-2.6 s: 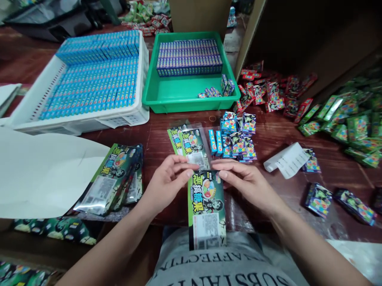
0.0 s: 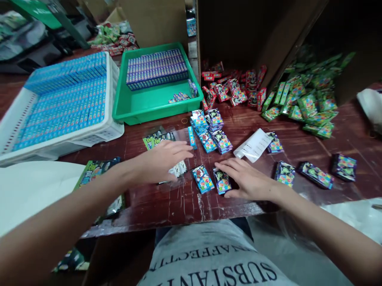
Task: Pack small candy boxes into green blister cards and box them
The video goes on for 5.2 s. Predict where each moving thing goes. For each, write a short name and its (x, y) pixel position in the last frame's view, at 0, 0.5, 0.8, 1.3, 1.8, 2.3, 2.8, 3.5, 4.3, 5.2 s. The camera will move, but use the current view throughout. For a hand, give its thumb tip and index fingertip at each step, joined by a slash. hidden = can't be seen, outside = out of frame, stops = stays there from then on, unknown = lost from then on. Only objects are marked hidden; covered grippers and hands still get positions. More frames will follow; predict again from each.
green printed card sleeve: (169, 161) (171, 168) (185, 188) (187, 188) (193, 188) (205, 176) (216, 166) (202, 179) (203, 184) (204, 193)
blue candy box: (203, 179) (214, 179) (219, 185) (214, 183) hidden hidden hidden hidden hidden hidden
purple candy box: (222, 180) (228, 182) (234, 187) (229, 189) (226, 184) hidden hidden hidden hidden hidden
red candy box: hidden hidden hidden hidden hidden hidden (259, 91) (247, 184) (251, 190) (244, 195)
green candy box: hidden hidden hidden hidden hidden hidden (318, 113) (269, 185) (273, 185) (260, 195)
left hand: (182, 180)/(198, 161) (173, 184)/(186, 162) (193, 206)/(199, 174) (200, 203)/(201, 171) (209, 202)/(212, 171) unknown
right hand: (225, 197)/(213, 165) (218, 197)/(211, 170) (225, 205)/(216, 174) (224, 211)/(216, 172) (226, 203)/(219, 173) (262, 160)/(262, 145) (319, 119)/(312, 114) (282, 179)/(281, 178) (283, 196)/(263, 172) (252, 211)/(240, 182)

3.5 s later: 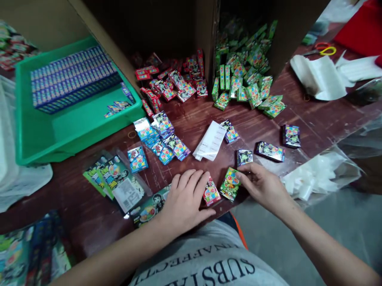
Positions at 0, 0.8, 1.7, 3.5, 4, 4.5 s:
green printed card sleeve: (162, 203) (167, 208) (171, 216) hidden (165, 198) (172, 210)
red candy box: (210, 191) (216, 195) (207, 207) hidden hidden hidden
green candy box: (231, 184) (234, 183) (222, 201) (193, 190) (189, 182) hidden
left hand: (215, 210)/(210, 175) (218, 210)/(212, 175) (189, 229)/(185, 191) unknown
right hand: (240, 175)/(240, 172) (246, 189)/(221, 174) (219, 219)/(199, 195) (207, 210)/(189, 177) (203, 200)/(180, 170) (190, 185)/(185, 173)

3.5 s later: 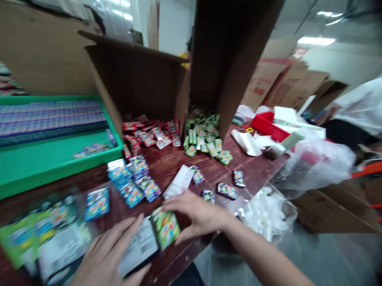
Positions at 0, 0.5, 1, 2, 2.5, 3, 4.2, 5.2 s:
green printed card sleeve: hidden (131, 245) (138, 257) (158, 243) (169, 237) (170, 238) (165, 229) (163, 237)
green candy box: (165, 227) (163, 218) hidden hidden hidden (176, 214) hidden hidden
white sticker sheet: (179, 182) (179, 182) (179, 182) (179, 182) (179, 182) (180, 192) (194, 200) (194, 171)
right hand: (177, 250)/(163, 212) (173, 237)/(156, 205) (162, 223)/(159, 212) (173, 218)/(170, 215) (186, 218)/(180, 215) (178, 194)/(168, 184) (188, 177)/(187, 179) (193, 165)/(198, 155)

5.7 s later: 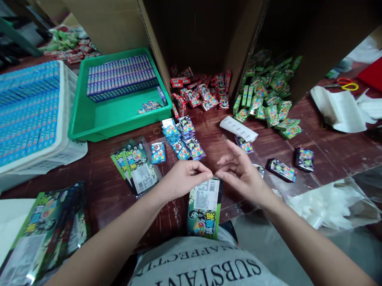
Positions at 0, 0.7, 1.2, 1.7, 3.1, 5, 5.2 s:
green printed card sleeve: (204, 208) (192, 226) (190, 243) (180, 244) (3, 261) (16, 251) (16, 251)
green printed card sleeve: (140, 167) (140, 167) (140, 167) (140, 167) (140, 167) (167, 211) (160, 216)
left hand: (212, 177)/(213, 178) (194, 196)/(202, 191) (193, 204)/(197, 197) (182, 218)/(192, 189) outside (158, 246)/(165, 207) (151, 209)/(155, 198)
right hand: (221, 176)/(227, 144) (217, 194)/(227, 151) (203, 201)/(205, 161) (208, 204)/(208, 167) (14, 211)/(28, 210) (154, 235)/(167, 233) (158, 204)/(155, 202)

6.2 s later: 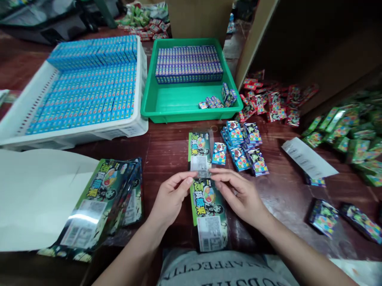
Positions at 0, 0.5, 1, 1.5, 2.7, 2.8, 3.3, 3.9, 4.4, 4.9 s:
green printed card sleeve: (209, 213) (210, 219) (217, 218) (213, 222) (210, 209) (212, 209) (219, 207) (228, 219) (234, 211) (234, 198)
blue candy box: (219, 153) (219, 153) (219, 153) (219, 153) (219, 153) (219, 153) (252, 200) (250, 219) (252, 220) (254, 199)
purple candy box: (257, 161) (257, 161) (256, 160) (255, 158) (274, 212) (285, 212) (280, 214) (282, 237) (280, 227) (283, 208)
left hand: (194, 178)/(196, 173) (203, 179)/(201, 182) (200, 188)/(206, 183) (215, 185)/(220, 187) (217, 196)/(213, 158) (238, 214)/(238, 167) (245, 233)/(272, 188) (224, 233)/(233, 203) (248, 200)/(239, 199) (243, 222)/(247, 186)
right hand: (220, 187)/(211, 177) (215, 181)/(216, 181) (244, 188)/(233, 161) (253, 171)/(246, 150) (267, 222)/(268, 186) (276, 226)/(279, 192) (271, 226)/(272, 190) (275, 257)/(263, 218) (275, 240)/(261, 208) (274, 220)/(264, 190)

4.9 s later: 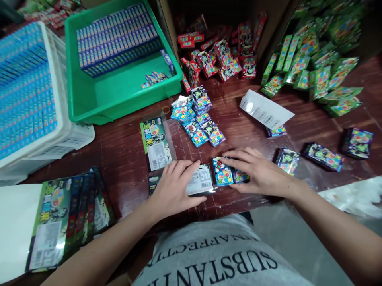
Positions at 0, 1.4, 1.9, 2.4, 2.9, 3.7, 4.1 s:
green printed card sleeve: (184, 181) (196, 180) (196, 168) (203, 158) (203, 158) (197, 166) (197, 173)
purple candy box: (240, 173) (232, 180) (222, 160) hidden hidden hidden hidden
red candy box: hidden hidden hidden (216, 49) (252, 147) (248, 170) (242, 182)
green candy box: hidden hidden hidden (319, 71) (278, 165) (265, 174) (260, 183)
left hand: (205, 199)/(202, 163) (210, 196)/(210, 163) (203, 180)/(208, 151) (229, 73)/(227, 52) (236, 135)/(254, 137) (250, 181)/(255, 146) (203, 190)/(214, 159)
right hand: (230, 188)/(217, 163) (238, 194)/(225, 168) (228, 180)/(227, 159) (305, 79)/(328, 58) (276, 170)/(293, 168) (252, 189)/(251, 149) (253, 196)/(241, 166)

